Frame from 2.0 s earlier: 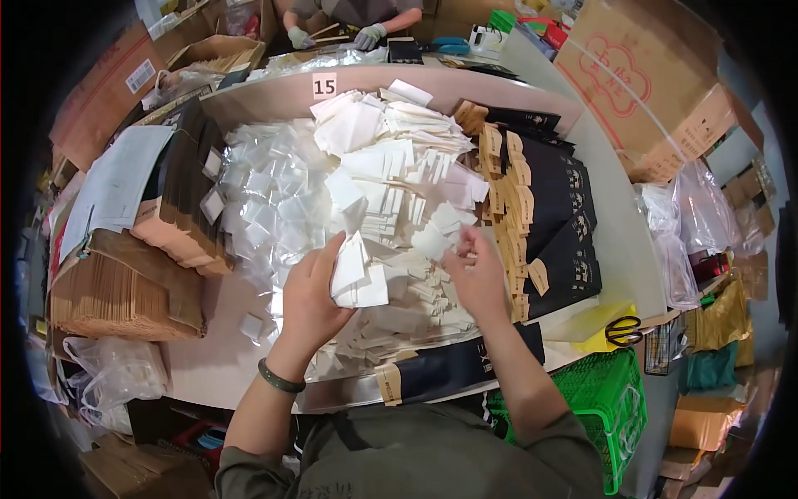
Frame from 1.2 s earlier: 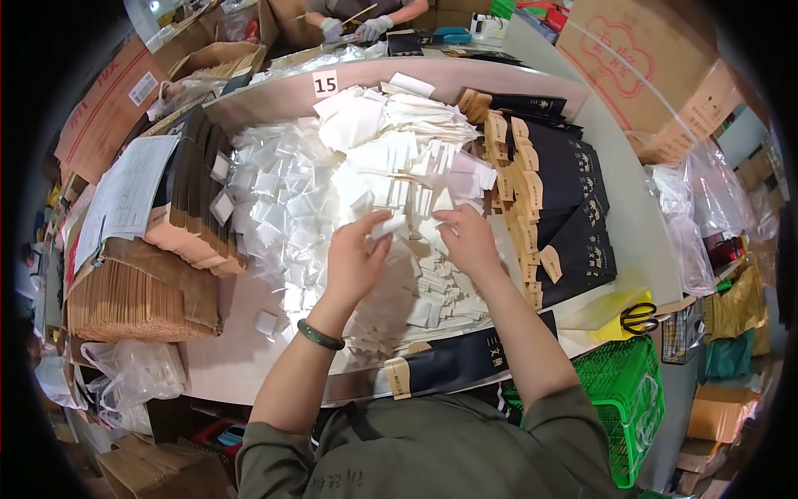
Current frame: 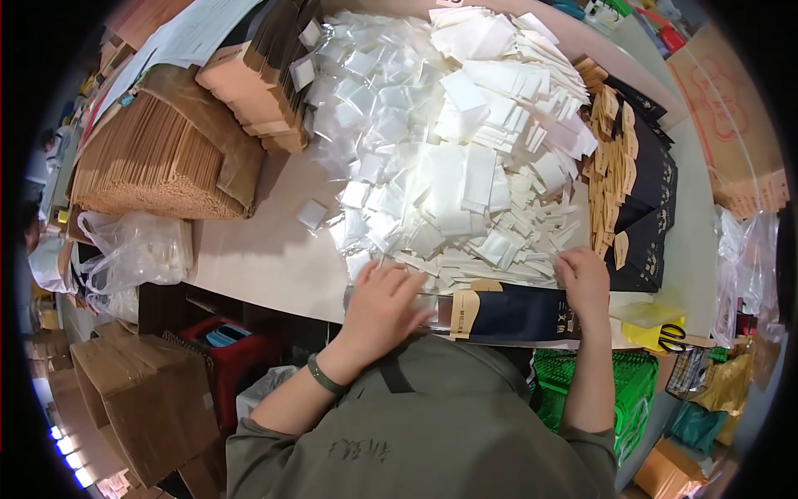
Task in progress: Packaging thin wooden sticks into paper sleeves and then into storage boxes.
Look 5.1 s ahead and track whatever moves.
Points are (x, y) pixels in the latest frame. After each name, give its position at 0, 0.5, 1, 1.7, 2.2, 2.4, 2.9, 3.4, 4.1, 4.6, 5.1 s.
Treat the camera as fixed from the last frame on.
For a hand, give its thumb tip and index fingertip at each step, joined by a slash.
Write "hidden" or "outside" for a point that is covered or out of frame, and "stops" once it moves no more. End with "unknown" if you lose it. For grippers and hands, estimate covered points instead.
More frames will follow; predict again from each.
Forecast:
metal scoop guide: (426, 312) (426, 312) (426, 312) (426, 312) (426, 312) (426, 312) (426, 312) (424, 312) (458, 298) (407, 316) (368, 309)
dark paper sleeve with tan flap: (517, 313) (517, 313) (517, 313) (517, 313) (517, 313) (542, 310) (537, 322) (551, 320) (638, 274) stops
dark paper sleeve with tan flap: hidden hidden hidden hidden hidden hidden hidden hidden (567, 316) (539, 311) (519, 339)
pair of wooden chopsticks: hidden hidden hidden hidden hidden (215, 234) (426, 300) hidden hidden hidden hidden
small clear plastic packet: (421, 307) (423, 304) (399, 306) (399, 306) (399, 306) (399, 306) (428, 297) hidden hidden hidden hidden
left hand: (423, 310)/(424, 279) (400, 300)/(407, 278) (317, 221)/(319, 211) (189, 150)/(182, 139) (149, 158)/(152, 148) (219, 266)/(227, 268) (392, 293)/(394, 285) (416, 318)/(414, 272) (416, 344)/(412, 319) (394, 335)/(404, 290) (371, 259)/(353, 239)
right hand: (560, 263)/(562, 261) (513, 274)/(515, 274) (473, 277)/(475, 270) (430, 300)/(435, 287) (466, 313)/(473, 298) (457, 327)/(467, 308) (453, 334)/(458, 310) (457, 326)/(450, 304) (466, 323)/(483, 304) (440, 305)/(448, 304) (563, 252)/(567, 243)

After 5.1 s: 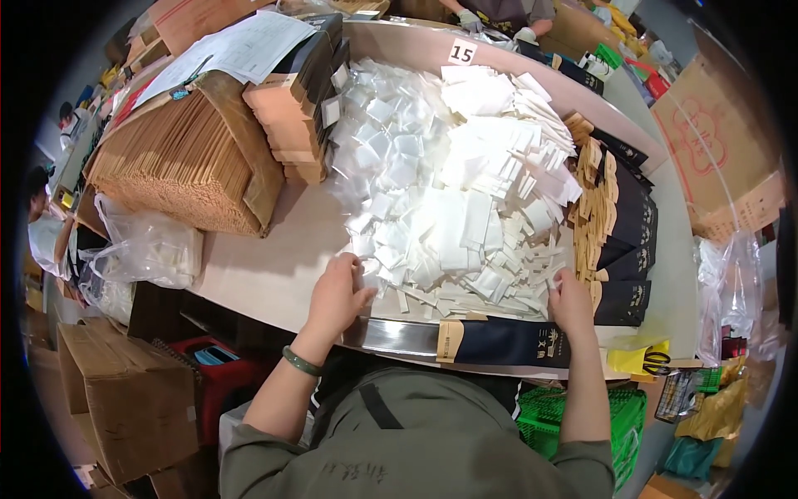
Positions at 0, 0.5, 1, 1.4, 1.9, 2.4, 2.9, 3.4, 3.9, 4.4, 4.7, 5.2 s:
metal scoop guide: (391, 338) (391, 338) (391, 338) (391, 338) (391, 338) (391, 338) (391, 338) (489, 354) (439, 330) (386, 333) stops
dark paper sleeve with tan flap: (505, 342) (505, 342) (505, 342) (505, 342) (505, 342) (525, 345) (530, 355) (582, 335) (616, 319) stops
dark paper sleeve with tan flap: hidden hidden hidden hidden hidden hidden hidden hidden (552, 339) (499, 345) stops
small clear plastic packet: (367, 268) (387, 336) (372, 331) hidden hidden hidden hidden hidden hidden hidden hidden hidden
small clear plastic packet: hidden hidden hidden hidden hidden hidden hidden hidden hidden (365, 243) (359, 239) (365, 266)
folded white napkin: hidden hidden hidden (371, 323) (387, 331) (387, 331) hidden hidden hidden hidden hidden hidden
left hand: (374, 292)/(358, 272) (382, 338)/(375, 320) (225, 162)/(213, 148) (224, 131)/(209, 136) (189, 154)/(192, 142) (346, 329)/(345, 325) (437, 350)/(434, 311) (454, 386)/(461, 362) (390, 356)/(397, 319) (364, 262)/(352, 233) (361, 249)/(352, 224) (382, 340)/(392, 325)
right hand: (550, 294)/(554, 285) (484, 237)/(486, 232) (389, 351)/(391, 344) (398, 339)/(399, 322) (441, 354)/(441, 338) (447, 370)/(457, 351) (443, 358)/(443, 332) (514, 352)/(515, 327) (467, 336)/(475, 339) (524, 307)/(532, 299) (543, 306)/(550, 303) (553, 293)/(555, 289)

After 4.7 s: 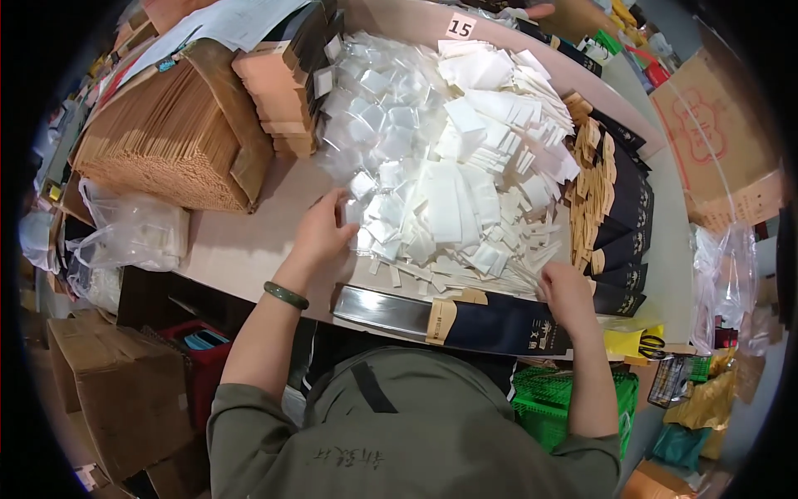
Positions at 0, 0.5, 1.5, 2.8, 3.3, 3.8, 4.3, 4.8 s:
metal scoop guide: (383, 312) (383, 312) (383, 312) (436, 311) (500, 328) (417, 318) (383, 303) (383, 303)
dark paper sleeve with tan flap: (499, 324) (499, 324) (499, 324) (575, 293) (612, 301) stops
dark paper sleeve with tan flap: hidden hidden hidden (579, 326) (579, 326) (534, 316) (516, 320) (516, 320)
small clear plastic packet: (352, 213) (358, 242) (375, 308) hidden hidden hidden hidden hidden
small clear plastic packet: hidden hidden hidden hidden hidden hidden (339, 232) (373, 308)
left hand: (354, 223)/(345, 198) (376, 318)/(387, 302) (160, 189)/(162, 185) (374, 319)/(379, 290) (421, 359)/(428, 332) (377, 337)/(388, 297) (342, 247)/(335, 221) (375, 301)/(366, 288)
right hand: (540, 285)/(547, 282) (550, 272)/(553, 268) (411, 323)/(403, 316) (478, 315)/(480, 308) (459, 334)/(467, 309) (440, 319)/(448, 320) (530, 251)/(535, 243) (453, 247)/(457, 246)

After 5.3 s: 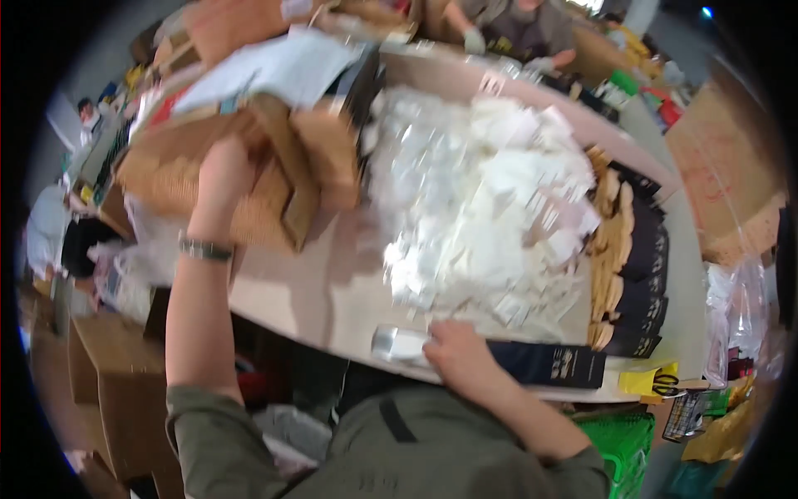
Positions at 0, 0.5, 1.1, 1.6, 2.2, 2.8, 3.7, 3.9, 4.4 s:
metal scoop guide: (401, 346) (401, 346) (401, 346) (401, 346) (401, 346) (517, 372) (434, 364) (430, 363) (406, 348)
dark paper sleeve with tan flap: (539, 363) (539, 363) (539, 363) (532, 352) (540, 363) (625, 331) stops
dark paper sleeve with tan flap: hidden hidden hidden hidden hidden (580, 362) (558, 362) (547, 353) (521, 360)
pair of wooden chopsticks: hidden (221, 148) (310, 269) (388, 352) hidden hidden hidden hidden hidden
left hand: (247, 159)/(242, 162) (214, 193)/(212, 191) (216, 176)/(220, 155) (329, 343)/(330, 341) (432, 350)/(431, 335) (456, 407)/(463, 381) (392, 380)/(409, 338) (416, 377)/(431, 337) (355, 263)/(353, 256)
right hand: (430, 359)/(435, 356) (456, 355)/(460, 340) (458, 373)/(460, 364) (462, 385)/(471, 372) (454, 376)/(456, 353) (527, 374)/(529, 353) (476, 357)/(483, 360) (458, 360)/(466, 360) (562, 322)/(565, 320)

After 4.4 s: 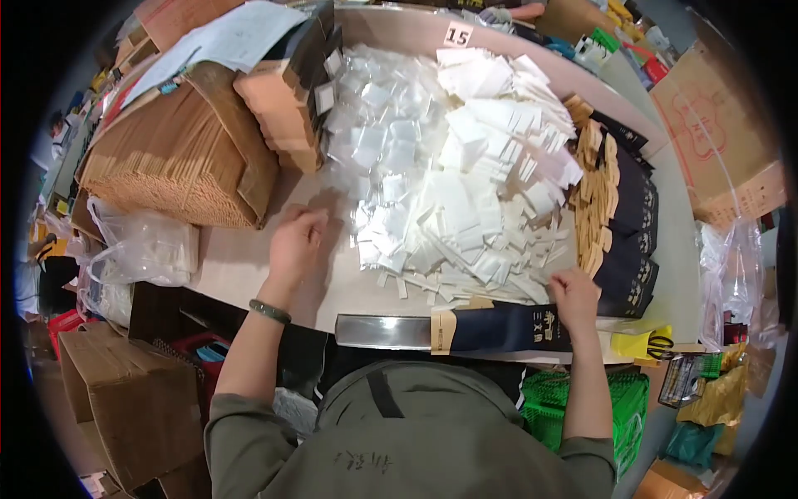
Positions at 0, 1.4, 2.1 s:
dark paper sleeve with tan flap: (501, 329) (501, 329) (525, 330)
left hand: (324, 231)/(322, 224) (192, 139)/(197, 132) (304, 300)/(304, 298)
right hand: (551, 284)/(554, 281) (401, 321)/(401, 315) (446, 353)/(451, 334)

